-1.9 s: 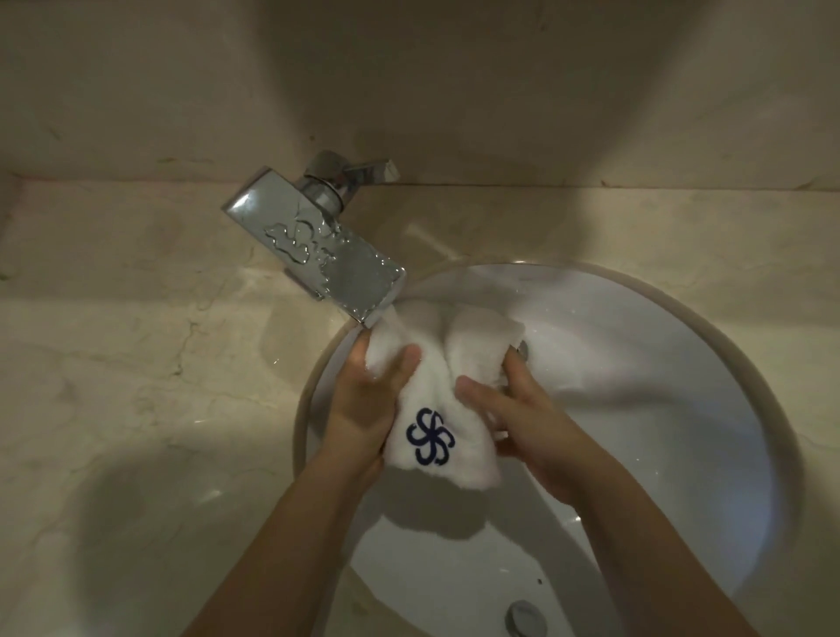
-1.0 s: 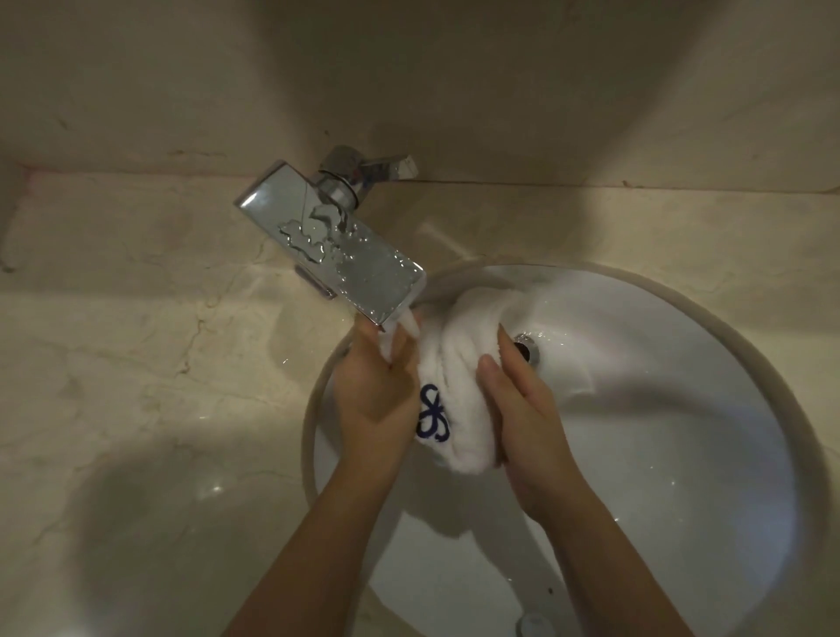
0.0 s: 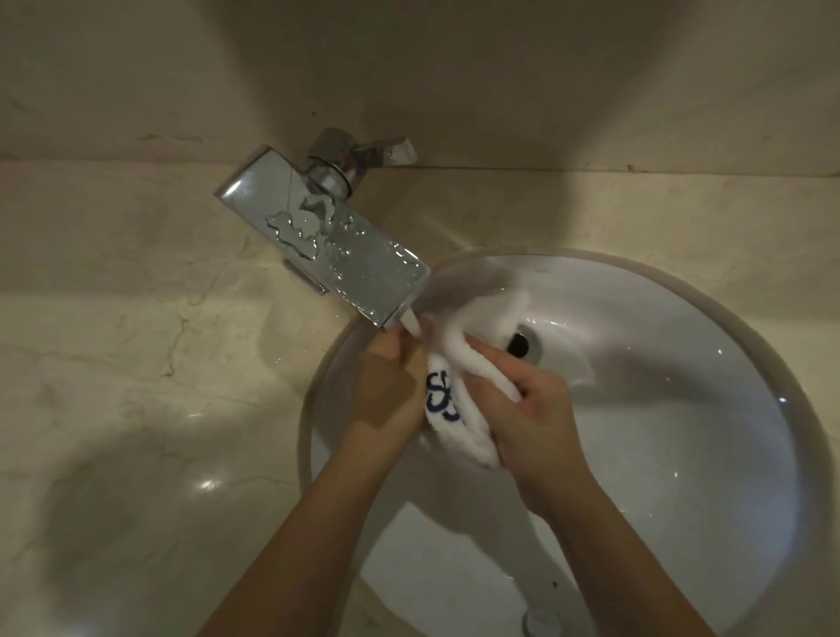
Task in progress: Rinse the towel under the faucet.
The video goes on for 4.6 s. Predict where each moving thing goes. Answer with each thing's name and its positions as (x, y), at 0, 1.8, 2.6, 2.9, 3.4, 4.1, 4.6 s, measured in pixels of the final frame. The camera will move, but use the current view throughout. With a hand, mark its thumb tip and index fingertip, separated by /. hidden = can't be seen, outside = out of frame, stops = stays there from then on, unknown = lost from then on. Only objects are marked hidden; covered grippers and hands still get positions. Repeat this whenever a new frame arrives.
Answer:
white towel with blue logo: (459, 387) (441, 408) (449, 407) (474, 428) (471, 433) (455, 400) (440, 401)
left hand: (420, 325)/(424, 330) (418, 336)/(426, 346) (418, 359)/(441, 387) (412, 363)/(417, 365) (404, 358)/(399, 338) (408, 319)/(411, 329) (402, 323)/(410, 323)
right hand: (464, 371)/(457, 341) (463, 356)/(460, 395) (440, 326)/(436, 357) (514, 349)/(464, 355) (545, 349)/(479, 371) (485, 301)/(462, 314) (461, 314)/(456, 382)

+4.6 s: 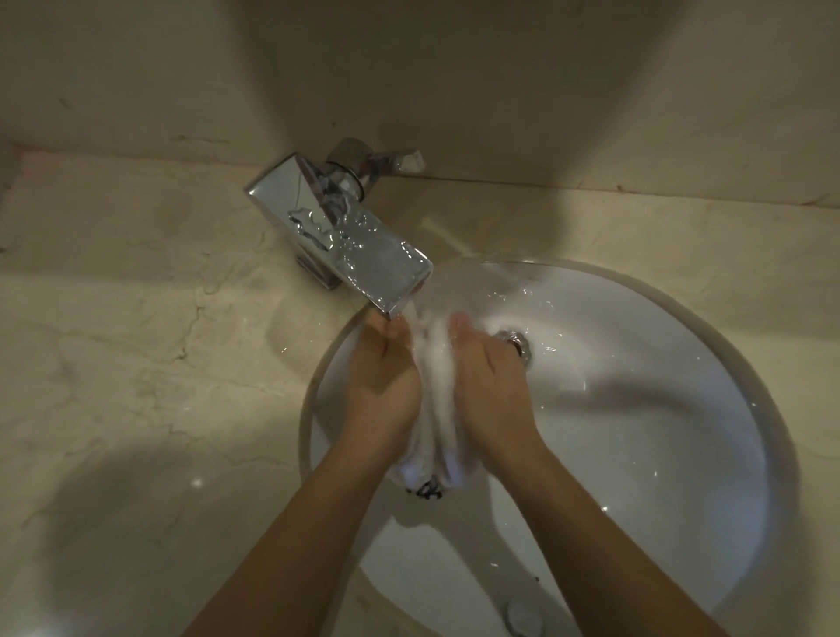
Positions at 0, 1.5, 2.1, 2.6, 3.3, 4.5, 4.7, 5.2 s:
white towel with blue logo: (436, 394) (439, 396) (443, 366) (440, 376) (456, 392) (436, 401) (447, 391) (440, 392)
left hand: (403, 320)/(411, 321) (415, 323)/(408, 318) (385, 310)/(382, 322) (412, 318)/(410, 316) (452, 355)/(414, 338) (423, 336)/(428, 344) (423, 339)/(424, 339) (408, 342)/(413, 335)
right hand: (459, 313)/(451, 375) (471, 375)/(481, 346) (485, 323)/(500, 287) (462, 341)/(459, 340) (464, 358)/(507, 312) (454, 366)/(453, 366) (446, 323)/(449, 313) (435, 314)/(440, 304)

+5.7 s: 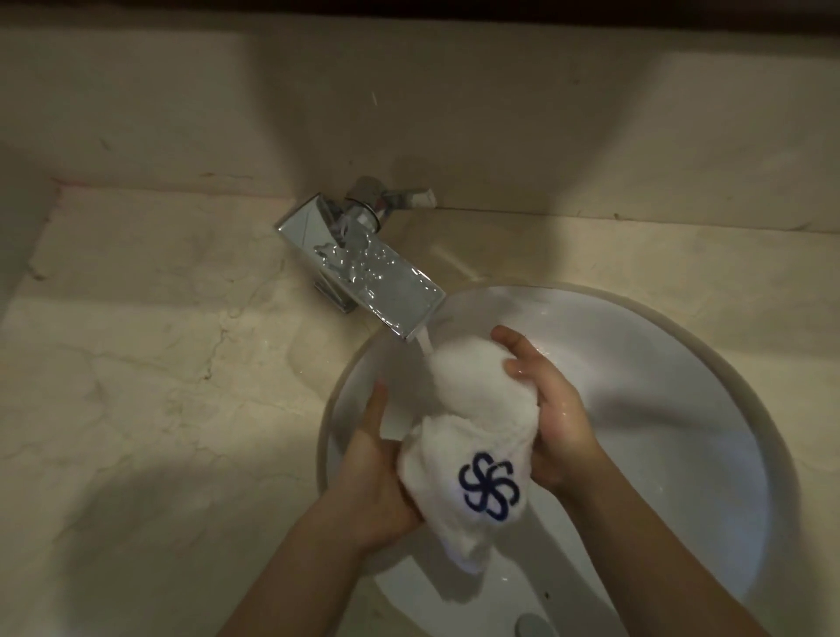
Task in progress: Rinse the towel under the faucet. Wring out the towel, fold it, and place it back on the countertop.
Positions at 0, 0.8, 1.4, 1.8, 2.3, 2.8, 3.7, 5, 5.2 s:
white towel with blue logo: (470, 440) (461, 422) (441, 416) (462, 441) (462, 524) (484, 553) outside hidden hidden
left hand: (399, 377)/(477, 412) (419, 347)/(414, 354) (418, 350)/(435, 372) (428, 364)/(449, 404) (390, 407)/(430, 403) (397, 418)/(473, 430) unknown
right hand: (502, 371)/(486, 341) (483, 383)/(479, 353) (451, 332)/(468, 380) (461, 343)/(473, 389) (457, 134)/(424, 163) (462, 193)/(443, 177) unknown

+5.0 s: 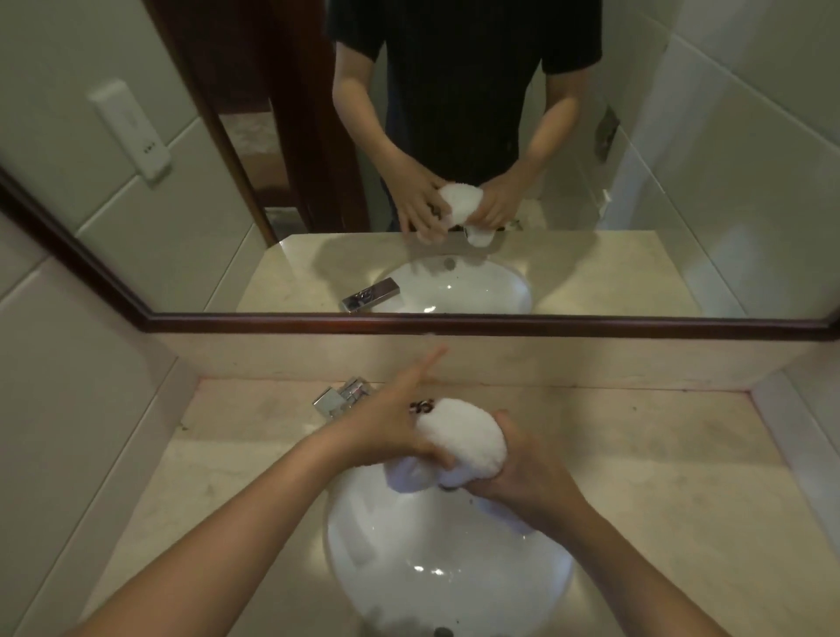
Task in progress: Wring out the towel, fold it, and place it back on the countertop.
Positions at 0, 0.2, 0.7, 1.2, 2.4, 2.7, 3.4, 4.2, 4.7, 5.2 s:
white towel with blue logo: (459, 444) (461, 418) (455, 455) (468, 478) (434, 465) (444, 466) (435, 462) (440, 465) (445, 488) (438, 484)
left hand: (458, 464)/(448, 346) (437, 384)/(419, 401) (454, 405)/(441, 409) (463, 416)/(454, 409) (456, 405)/(438, 419) (446, 395)/(442, 399) (424, 399)/(433, 401) (454, 407)/(429, 401) (449, 422)/(439, 405) (442, 419)/(435, 406)
right hand: (454, 481)/(477, 433) (458, 459)/(479, 404) (454, 512)/(471, 412) (451, 516)/(439, 483) (443, 510)/(451, 482) (429, 523)/(433, 480) (437, 534)/(416, 499) (436, 493)/(452, 457) (419, 538)/(414, 510) (414, 519)/(417, 520)

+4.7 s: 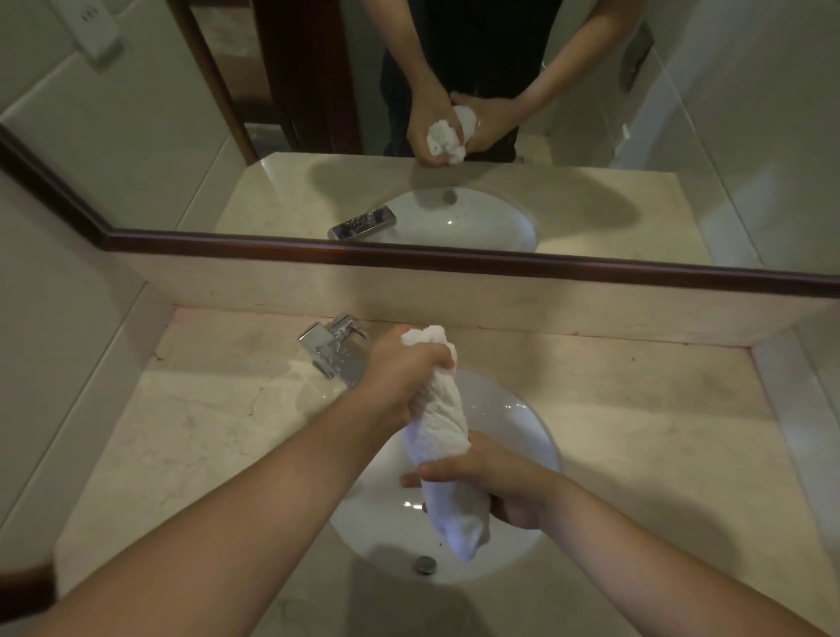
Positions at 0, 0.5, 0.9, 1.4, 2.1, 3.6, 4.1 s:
white towel with blue logo: (442, 433) (436, 429) (447, 411) (441, 406) (433, 414) (444, 423) (441, 413)
left hand: (450, 365)/(439, 347) (442, 361)/(435, 347) (447, 340)/(457, 328) (448, 346)/(439, 333) (431, 325)/(416, 328) (458, 354)/(442, 339) (454, 342)/(430, 341)
right hand: (413, 484)/(408, 454) (410, 466)/(412, 465) (459, 446)/(445, 463) (429, 459)/(428, 432) (404, 461)/(431, 441) (425, 486)/(428, 474) (418, 458)/(448, 439)

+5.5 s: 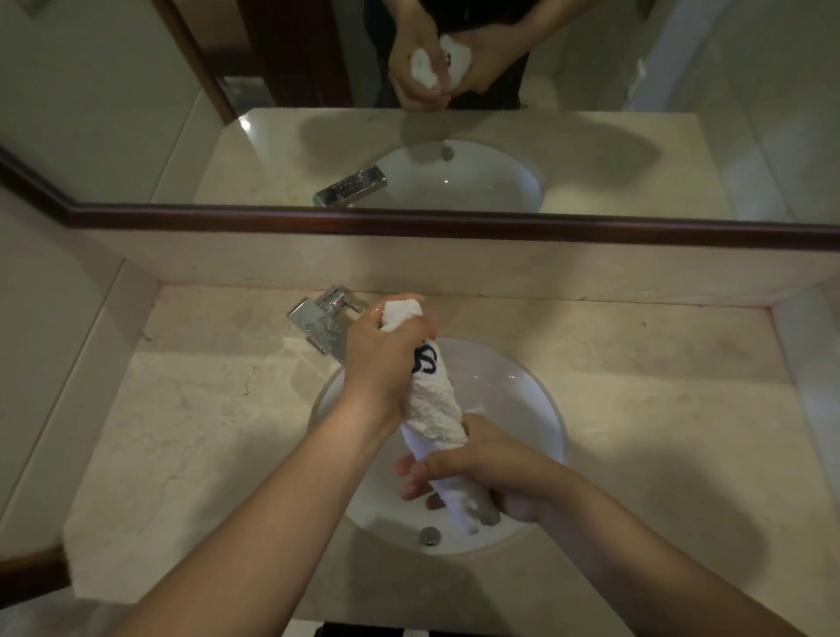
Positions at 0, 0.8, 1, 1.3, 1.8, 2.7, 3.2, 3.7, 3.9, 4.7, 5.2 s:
white towel with blue logo: (434, 414) (461, 415) (463, 404) (453, 399) (424, 415) (442, 402) (460, 417) (475, 468) (471, 471) (484, 447) (481, 472)
left hand: (438, 324)/(433, 310) (472, 328)/(450, 326) (477, 325)/(456, 312) (463, 321)/(450, 312) (440, 336)/(436, 330) (454, 346)/(414, 310) (483, 370)/(440, 317) (474, 401)/(444, 330) (427, 377)/(449, 337) (451, 455)/(462, 362) (423, 357)/(421, 305)
right hand: (407, 475)/(398, 442) (454, 511)/(428, 480) (466, 505)/(428, 479) (460, 502)/(428, 478) (422, 499)/(403, 481) (424, 484)/(433, 430) (465, 353)/(465, 336) (528, 346)/(492, 358) (550, 324)/(484, 342) (629, 339)/(552, 370) (673, 337)/(602, 421)

